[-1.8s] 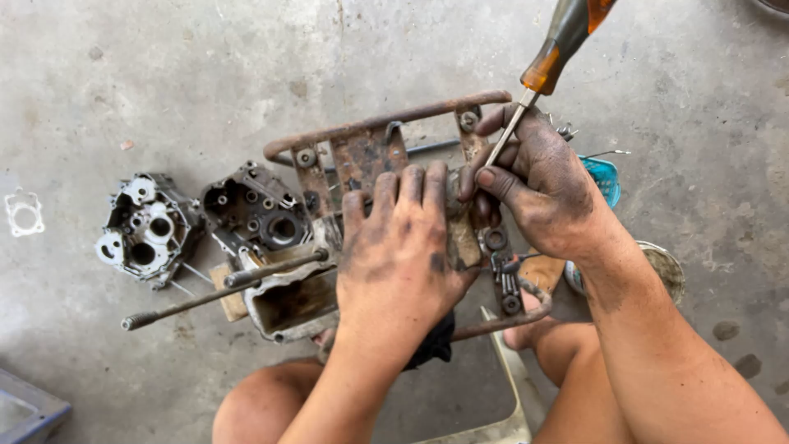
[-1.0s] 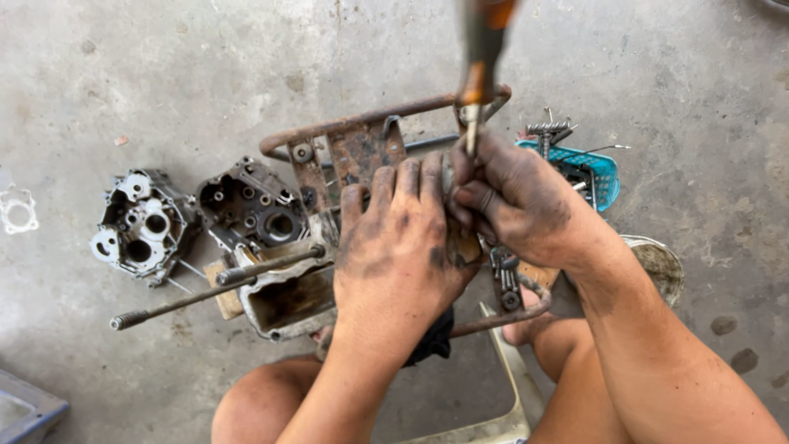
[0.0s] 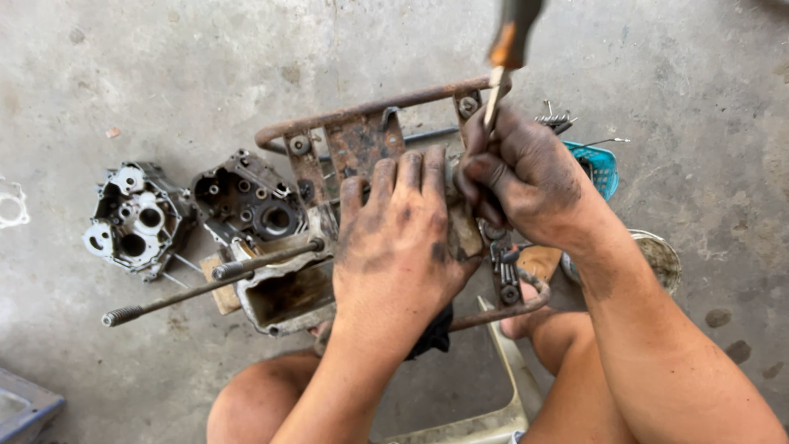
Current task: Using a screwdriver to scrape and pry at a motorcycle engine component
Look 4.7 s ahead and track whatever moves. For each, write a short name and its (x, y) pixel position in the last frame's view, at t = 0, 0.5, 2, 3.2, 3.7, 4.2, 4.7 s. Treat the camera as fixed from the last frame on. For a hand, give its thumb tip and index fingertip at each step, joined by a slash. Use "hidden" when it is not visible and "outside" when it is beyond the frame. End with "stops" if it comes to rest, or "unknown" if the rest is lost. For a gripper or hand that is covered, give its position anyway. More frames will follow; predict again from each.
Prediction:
screwdriver with orange and grey handle: (503, 67) (471, 96) (549, 87) (562, 96) (548, 104) (568, 97) (521, 102)
left hand: (465, 230)/(428, 151) (462, 229)/(433, 154) (474, 266)/(407, 153) stops
right hand: (471, 172)/(478, 163) (473, 195)/(473, 189) (472, 178)/(499, 160) (472, 174)/(503, 163) (473, 187)/(494, 179) (474, 171)/(502, 166) (461, 198)/(484, 185)

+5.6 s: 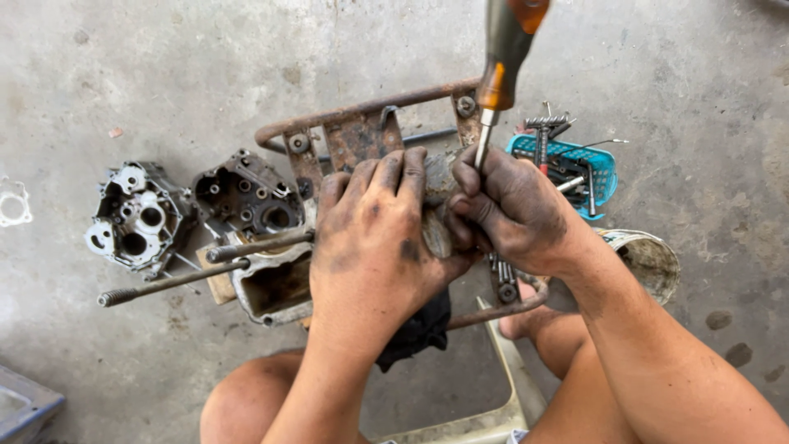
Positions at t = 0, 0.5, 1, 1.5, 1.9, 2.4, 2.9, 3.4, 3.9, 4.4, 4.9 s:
screwdriver with orange and grey handle: (492, 106) (540, 89) (471, 109) (521, 89) (475, 106) (515, 82) (494, 87) (454, 120) (546, 76) (504, 103) (528, 96)
left hand: (472, 246)/(415, 152) (477, 251)/(413, 150) (473, 243)/(416, 160) (482, 259)/(411, 151) (470, 235)/(412, 155) (474, 250)/(413, 155) (475, 257)/(416, 154) (464, 242)/(416, 160) (474, 259)/(415, 151) (477, 251)/(413, 151) (468, 247)/(408, 146)
right hand: (455, 205)/(474, 196) (460, 181)/(483, 165) (452, 211)/(469, 205) (457, 193)/(481, 177) (451, 208)/(467, 200) (451, 187)/(473, 171) (453, 191)/(466, 180) (442, 225)/(458, 215) (466, 170)/(496, 154) (458, 203)/(480, 191) (458, 200)/(491, 183)

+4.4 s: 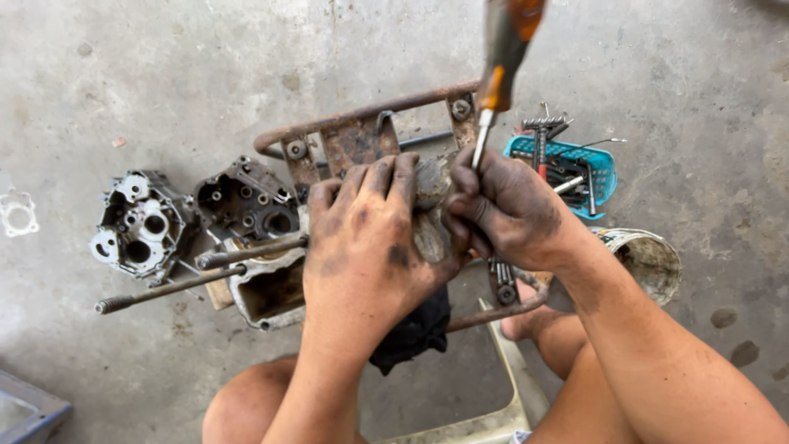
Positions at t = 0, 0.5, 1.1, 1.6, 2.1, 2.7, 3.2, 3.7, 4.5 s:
screwdriver with orange and grey handle: (491, 109) (513, 101) (522, 90) (469, 118) (485, 113) (506, 90) (454, 117) (501, 92) (473, 103)
left hand: (469, 254)/(403, 157) (460, 250)/(398, 153) (460, 252)/(402, 154) (461, 245)/(401, 159) (456, 256)/(401, 152) (456, 259)/(407, 158) (460, 239)/(408, 156) (460, 259)/(402, 154) (464, 253)/(403, 155)
right hand: (449, 207)/(471, 194) (449, 204)/(480, 187) (451, 179)/(479, 170) (442, 214)/(466, 206) (444, 199)/(465, 200) (446, 183)/(473, 180) (446, 216)/(466, 212) (454, 193)/(479, 183) (447, 199)/(471, 201)

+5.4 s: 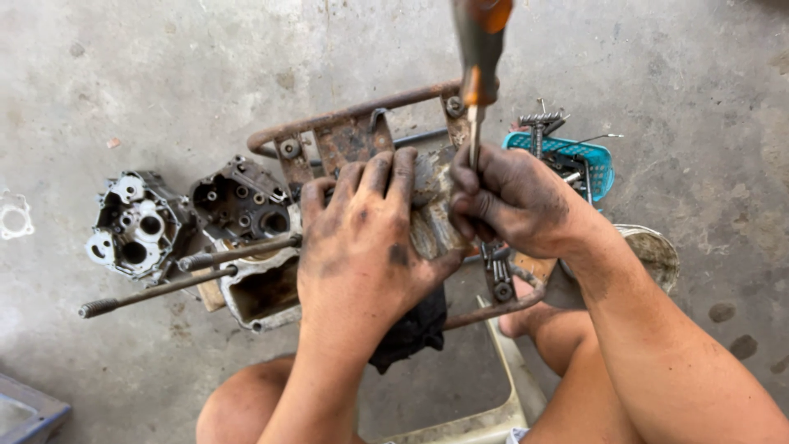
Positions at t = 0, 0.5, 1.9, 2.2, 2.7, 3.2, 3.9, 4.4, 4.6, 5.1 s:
screwdriver with orange and grey handle: (477, 104) (521, 80) (501, 73) (498, 71) (469, 110) (470, 107) (494, 94) (511, 75) (516, 72) (542, 70)
right hand: (452, 205)/(474, 197) (462, 175)/(490, 165) (444, 178)/(471, 166) (448, 180)/(472, 165) (449, 212)/(468, 206) (451, 211)/(470, 204) (459, 192)/(480, 183) (453, 183)/(476, 165) (453, 178)/(473, 162) (461, 169)/(480, 146)

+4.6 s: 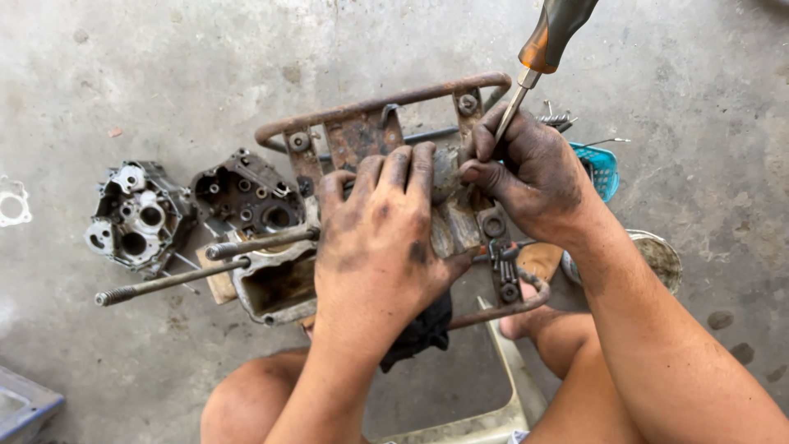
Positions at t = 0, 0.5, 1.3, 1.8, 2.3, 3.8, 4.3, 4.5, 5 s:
screwdriver with orange and grey handle: (535, 69) (562, 68) (558, 118) (600, 117) (613, 142) (613, 118) (583, 88) (591, 75) (591, 65)
right hand: (466, 175)/(487, 158) (475, 166)/(496, 143) (472, 188)/(494, 177) (480, 174)/(515, 162) (483, 182)/(522, 172) (484, 167)/(522, 159) (480, 154)/(504, 146) (484, 134)/(509, 125) (493, 127)/(510, 120)

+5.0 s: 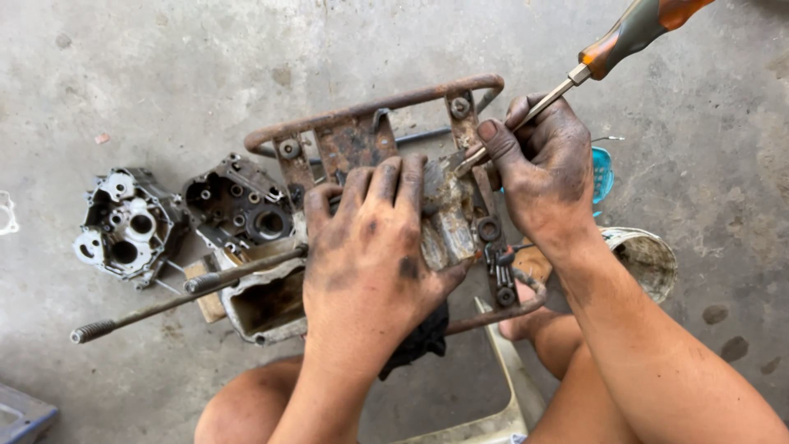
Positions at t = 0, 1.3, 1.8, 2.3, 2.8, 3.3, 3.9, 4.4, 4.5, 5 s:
screwdriver with orange and grey handle: (587, 68) (588, 41) (586, 43) (587, 37) (592, 39) (585, 45) (582, 67) (567, 70) (572, 74) (581, 68)
right hand: (487, 132)/(504, 125) (490, 109)/(509, 105) (487, 110)/(506, 106) (487, 106)/(507, 102) (485, 110)/(506, 102) (479, 119)/(505, 107) (470, 129)/(494, 131) (464, 141)/(485, 134) (460, 143)/(482, 144) (475, 134)/(495, 128)

